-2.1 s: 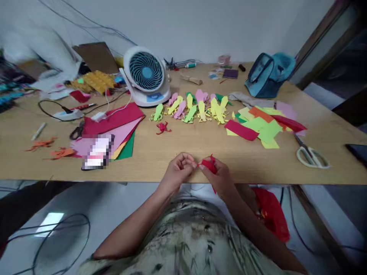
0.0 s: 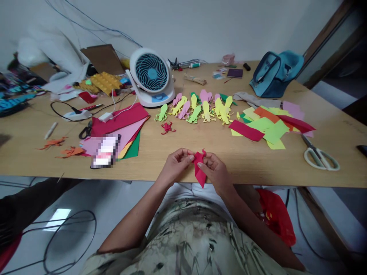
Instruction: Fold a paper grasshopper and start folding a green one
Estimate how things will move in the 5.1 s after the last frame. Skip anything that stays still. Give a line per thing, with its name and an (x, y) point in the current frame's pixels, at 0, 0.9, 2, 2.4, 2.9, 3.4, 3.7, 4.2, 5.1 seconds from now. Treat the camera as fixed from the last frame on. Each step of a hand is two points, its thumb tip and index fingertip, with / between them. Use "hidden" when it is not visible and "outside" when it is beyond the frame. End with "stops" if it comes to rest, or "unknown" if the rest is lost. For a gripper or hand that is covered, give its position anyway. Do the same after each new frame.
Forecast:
red paper grasshopper body with pointed end: (200, 167) (196, 164) (198, 153) (201, 152) (204, 154) (201, 155) (202, 155) (201, 154) (201, 150)
left hand: (198, 156)/(194, 158) (198, 158)/(194, 161) (194, 147)/(193, 151) (194, 145)/(191, 146) (198, 150)/(198, 152) (199, 147)/(197, 155) (199, 148)/(200, 153) (197, 146)/(198, 154) (168, 130)/(171, 128)
right hand: (198, 163)/(200, 158) (199, 160)/(200, 161) (196, 155)/(195, 151) (201, 154)/(199, 149) (201, 156)/(200, 151) (199, 157)/(196, 150) (201, 156)/(197, 150) (201, 156)/(197, 150) (201, 152)/(197, 147)

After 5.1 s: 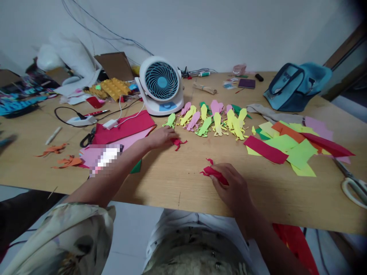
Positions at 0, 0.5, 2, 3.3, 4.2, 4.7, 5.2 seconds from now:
red paper grasshopper body with pointed end: (214, 174) (215, 162) (215, 166) (210, 165) (215, 167) stops
small red folded paper piece with legs: (178, 143) (196, 158) (197, 160) (199, 163) (203, 164) stops
left hand: (175, 143)/(179, 140) (192, 160)/(196, 155) (202, 164)/(201, 156) (201, 168)/(204, 157) (202, 169)/(207, 159) stops
right hand: (214, 176)/(210, 169) (214, 164)/(210, 157) (215, 167)/(211, 162) (213, 168)/(208, 164) (215, 166)/(209, 162) (210, 171)/(208, 162) (211, 170)/(209, 164)

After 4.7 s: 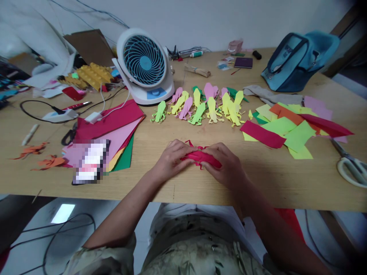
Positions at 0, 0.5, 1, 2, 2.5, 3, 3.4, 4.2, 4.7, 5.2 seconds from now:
right hand: (204, 162)/(202, 153) (205, 161)/(202, 154) (205, 162)/(205, 157) (208, 160)/(207, 156) (207, 160)/(206, 158) (209, 161)/(207, 159) (210, 158)/(208, 155) (211, 155)/(203, 149) (208, 160)/(205, 146) (208, 160)/(207, 149)

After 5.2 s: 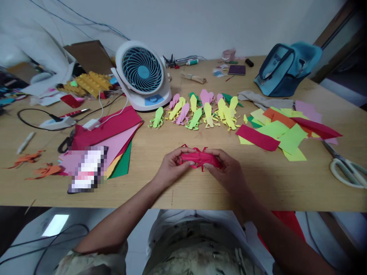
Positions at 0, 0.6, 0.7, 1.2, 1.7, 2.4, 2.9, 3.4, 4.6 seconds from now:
red paper grasshopper body with pointed end: (207, 159) (211, 155) (212, 155) (212, 159) (208, 164) (203, 157) (203, 159) (205, 155) (210, 151)
small red folded paper piece with legs: (190, 158) (192, 155) (191, 156) (191, 164) (193, 181) (196, 177) (195, 176) (194, 171) (196, 159)
left hand: (196, 163)/(194, 153) (194, 157)/(191, 144) (195, 158)/(185, 136) (183, 150)/(189, 141) (184, 152)/(203, 169) (200, 176)/(207, 166) (202, 186)/(202, 150) (190, 159)/(196, 149) (193, 166)/(194, 159)
right hand: (206, 164)/(204, 153) (209, 159)/(210, 146) (212, 155)/(214, 144) (211, 160)/(212, 147) (208, 165)/(207, 145) (197, 164)/(200, 164) (197, 166)/(202, 172) (200, 157)/(202, 162) (204, 152)/(205, 159)

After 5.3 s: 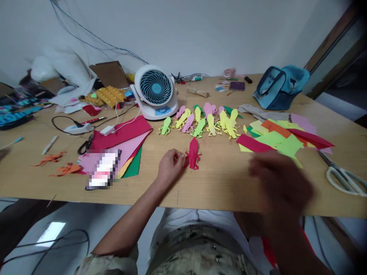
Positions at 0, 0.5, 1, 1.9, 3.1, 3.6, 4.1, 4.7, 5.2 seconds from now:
small red folded paper piece with legs: (193, 162) (193, 162) (192, 161) (192, 164) (192, 165) (195, 167) (198, 169) stops
left hand: (184, 155)/(181, 160) (181, 156)/(181, 158) (186, 143)/(186, 143) (195, 140)/(193, 138) (192, 140)/(195, 140) (192, 141)/(191, 145) (193, 141)/(190, 146) (197, 138)/(186, 147) (185, 138)/(185, 144)

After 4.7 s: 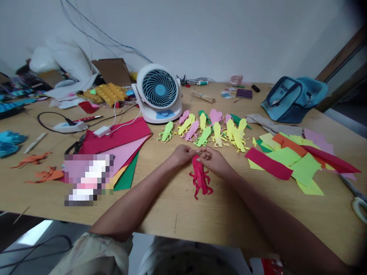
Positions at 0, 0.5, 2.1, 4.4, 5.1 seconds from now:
red paper grasshopper body with pointed end: (198, 167) (197, 166) (178, 147) (175, 137) (175, 137)
small red folded paper piece with legs: (202, 185) (201, 185) (178, 160) (176, 149) (176, 149)
left hand: (201, 150)/(189, 159) (188, 148)/(187, 156) (180, 165)/(176, 148) (168, 157)/(167, 154) (170, 155)/(168, 150)
right hand: (197, 161)/(196, 154) (206, 154)/(206, 151) (185, 155)/(181, 150) unknown

